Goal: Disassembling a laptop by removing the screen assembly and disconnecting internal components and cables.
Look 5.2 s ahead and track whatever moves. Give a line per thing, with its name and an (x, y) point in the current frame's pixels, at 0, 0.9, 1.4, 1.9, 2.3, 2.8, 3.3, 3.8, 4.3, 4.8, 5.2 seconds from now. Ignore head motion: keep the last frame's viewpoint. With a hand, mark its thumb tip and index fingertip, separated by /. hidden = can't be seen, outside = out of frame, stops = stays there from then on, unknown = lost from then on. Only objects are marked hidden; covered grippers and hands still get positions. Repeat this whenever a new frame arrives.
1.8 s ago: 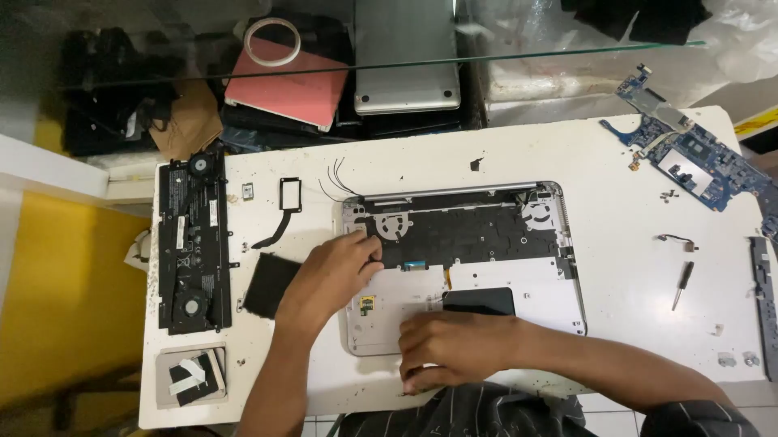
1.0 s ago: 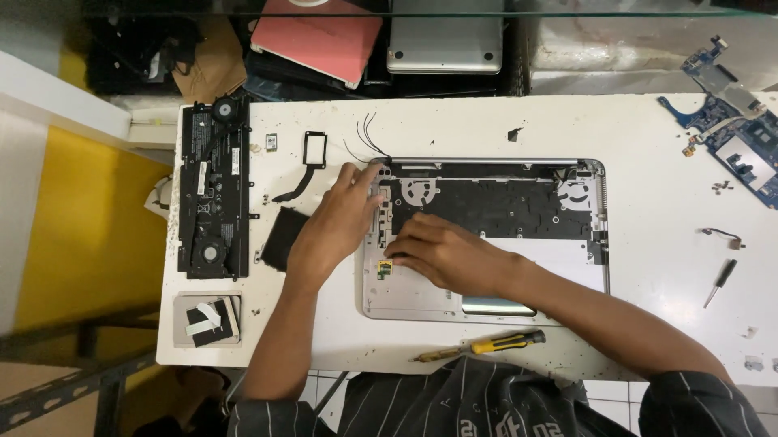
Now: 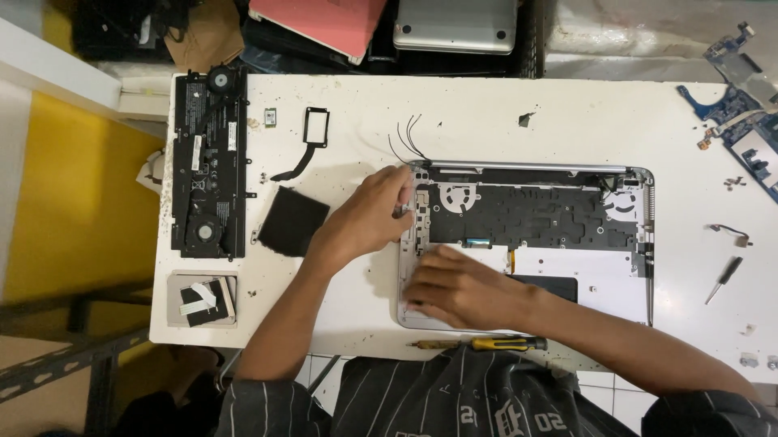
small black stick-shaped tool: (426, 265) (424, 303) (407, 271) (415, 271) (423, 214) (423, 214) (430, 208) (422, 256) (441, 209) (437, 187) (433, 176)
left hand: (408, 212)/(402, 204) (389, 255)/(385, 253) (392, 277)/(388, 263) (382, 239)/(379, 236) (388, 192)/(392, 152) (391, 174)/(404, 150) (405, 179)/(413, 159) (413, 170)/(413, 159) (433, 175)/(432, 158) (412, 145)/(413, 161) (403, 147)/(411, 156)
right hand: (405, 309)/(405, 303) (397, 317)/(398, 310) (400, 275)/(402, 273) (397, 280)/(395, 276) (400, 219)/(401, 210) (403, 222)/(399, 214) (406, 216)/(400, 205) (406, 262)/(402, 261) (419, 216)/(414, 212) (414, 191)/(406, 183) (411, 180)/(410, 174)

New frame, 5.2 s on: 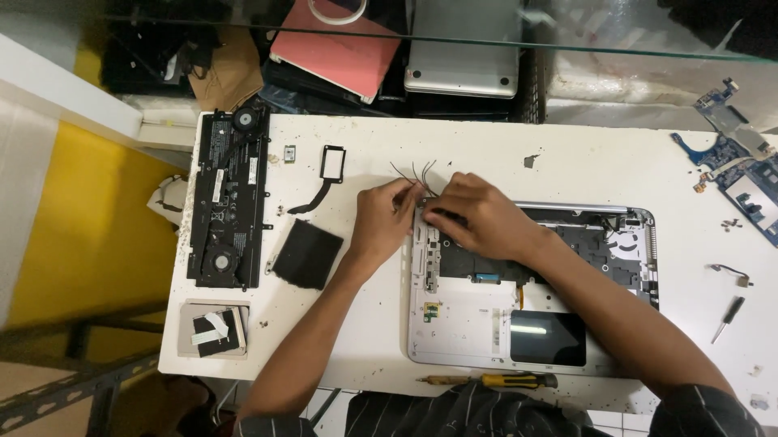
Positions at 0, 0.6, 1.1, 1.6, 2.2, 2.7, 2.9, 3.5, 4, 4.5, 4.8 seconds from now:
open silver laptop chassis: (532, 284) (536, 285) (537, 287) (536, 288) (538, 286) (540, 284) (541, 285) (549, 286) (545, 283) (512, 299) (509, 299)
small black stick-shaped tool: (447, 215) (437, 206) (459, 218) (469, 186) (455, 205) (476, 205) (471, 208) (628, 191) (642, 185) (612, 206) (642, 253)
left hand: (418, 187)/(426, 194) (418, 188)/(428, 195) (427, 208)/(438, 184) (443, 226)/(448, 183) (430, 182)/(434, 181) (432, 179)/(435, 181) (434, 181)/(437, 183) (439, 184)/(443, 184) (434, 177)/(441, 187) (442, 174)/(404, 138) (544, 261)/(551, 231)
right hand: (426, 219)/(425, 212) (425, 207)/(427, 203) (436, 222)/(436, 216) (456, 186)/(458, 180) (437, 208)/(435, 202) (459, 211)/(459, 209) (457, 215)/(451, 211) (622, 202)/(618, 188) (667, 178)/(643, 177) (612, 212)/(604, 197) (629, 255)/(624, 250)

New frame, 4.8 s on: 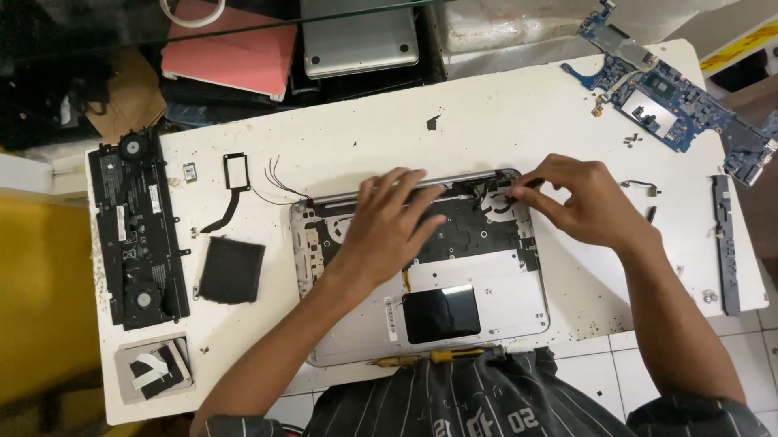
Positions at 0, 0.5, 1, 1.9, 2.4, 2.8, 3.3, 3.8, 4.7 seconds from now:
small black stick-shaped tool: (525, 189) hidden hidden (505, 165) (513, 162) (520, 160) hidden hidden hidden
left hand: (441, 219)/(441, 189) (478, 189)/(486, 180) (478, 182)/(487, 176) (474, 175)/(483, 169) (477, 176)/(485, 169) (480, 174)/(488, 167) (486, 179)/(490, 169) stops
right hand: (514, 194)/(510, 190) (533, 187)/(535, 190) (527, 167)/(531, 170) (502, 176)/(504, 168) (520, 149)/(524, 148) (514, 167)/(514, 160) (518, 184)/(517, 186) (518, 166)/(522, 163) (508, 169)/(516, 168)

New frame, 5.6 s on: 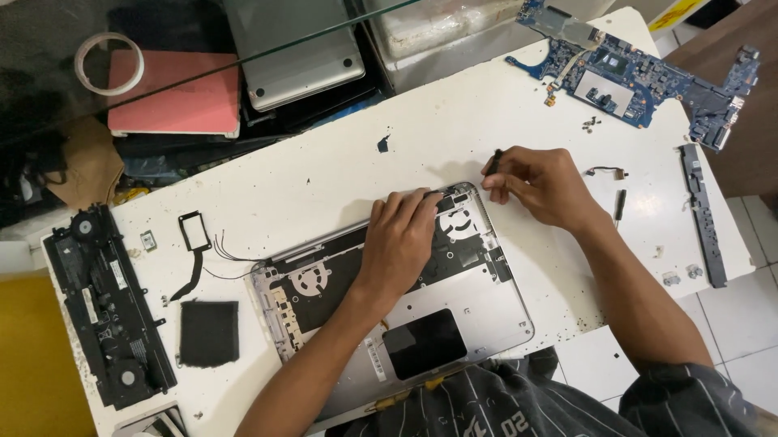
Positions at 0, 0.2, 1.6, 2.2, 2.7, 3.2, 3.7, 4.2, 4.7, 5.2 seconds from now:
small black stick-shaped tool: (492, 164) (487, 171) (476, 188) hidden hidden (478, 195) (492, 167) (477, 190) (490, 167) (483, 170)
left hand: (437, 211)/(441, 196) (436, 210)/(440, 195) (451, 209)/(448, 192) (485, 188)/(482, 184) (481, 189)/(483, 175) (437, 202)/(442, 192) stops
right hand: (488, 183)/(488, 182) (485, 187)/(482, 186) (480, 194)/(478, 192) (488, 194)/(481, 192) (480, 196)/(476, 188) (474, 205)/(475, 196) (483, 176)/(484, 168) (476, 200)/(474, 192) (484, 175)/(486, 167) (478, 179)/(477, 170)

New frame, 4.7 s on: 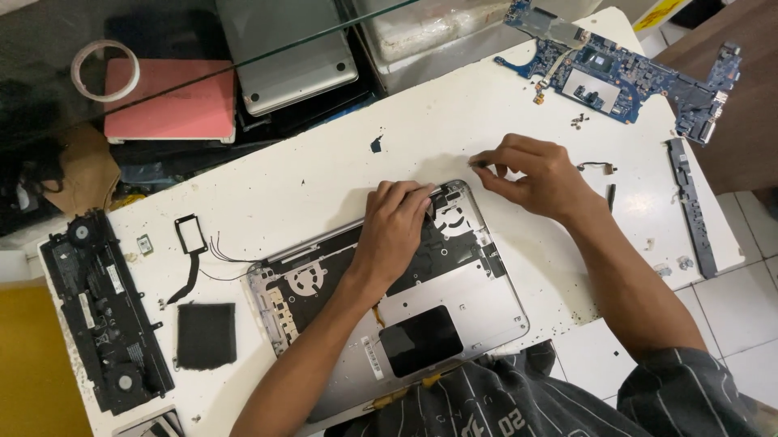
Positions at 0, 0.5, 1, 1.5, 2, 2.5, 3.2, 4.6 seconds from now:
small black stick-shaped tool: (480, 164) (474, 167) (472, 173) (477, 175) (476, 184) (474, 194) (475, 225) (468, 220)
left hand: (428, 201)/(433, 190) (427, 200)/(433, 189) (427, 203)/(430, 191) (429, 207)/(430, 193) (432, 209)/(431, 197) (452, 229)/(430, 202) (432, 210)/(425, 210) (426, 218)/(432, 211)
right hand: (475, 172)/(476, 164) (469, 176)/(468, 167) (469, 180)/(464, 168) (479, 175)/(472, 174) (481, 174)/(476, 178) (469, 206)/(475, 198) (468, 241)/(466, 234) (458, 228)/(456, 220)

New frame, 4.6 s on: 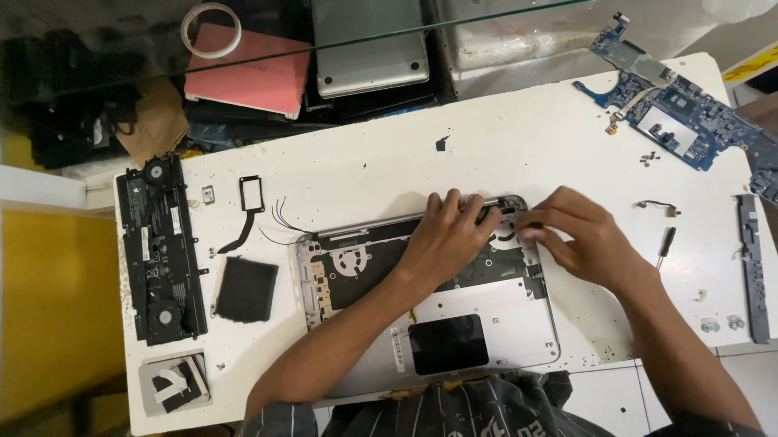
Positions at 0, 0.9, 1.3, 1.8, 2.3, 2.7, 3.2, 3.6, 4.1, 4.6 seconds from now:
open silver laptop chassis: (427, 297) (424, 296) (423, 295) (423, 296) (424, 289) (426, 270) (428, 267) (423, 271) stops
small black stick-shaped tool: (528, 227) (536, 232) (539, 234) (542, 245) (553, 243) (549, 233) (550, 252) (561, 249) (551, 252) (551, 261)
left hand: (480, 220)/(487, 214) (520, 292)/(502, 218) (517, 293)/(503, 219) (507, 325)/(513, 226) (511, 305)/(509, 228) (510, 283)/(502, 213) (511, 281)/(503, 212) (504, 279)/(496, 212) (505, 279)/(503, 209) (510, 280)/(505, 211)
right hand: (515, 232)/(514, 224) (528, 233)/(531, 232) (530, 238)/(528, 234) (528, 247)/(524, 244) (538, 243)/(535, 243) (534, 236)/(530, 236) (541, 255)/(539, 253) (552, 248)/(555, 249) (547, 252)/(543, 253) (549, 264)/(542, 262)

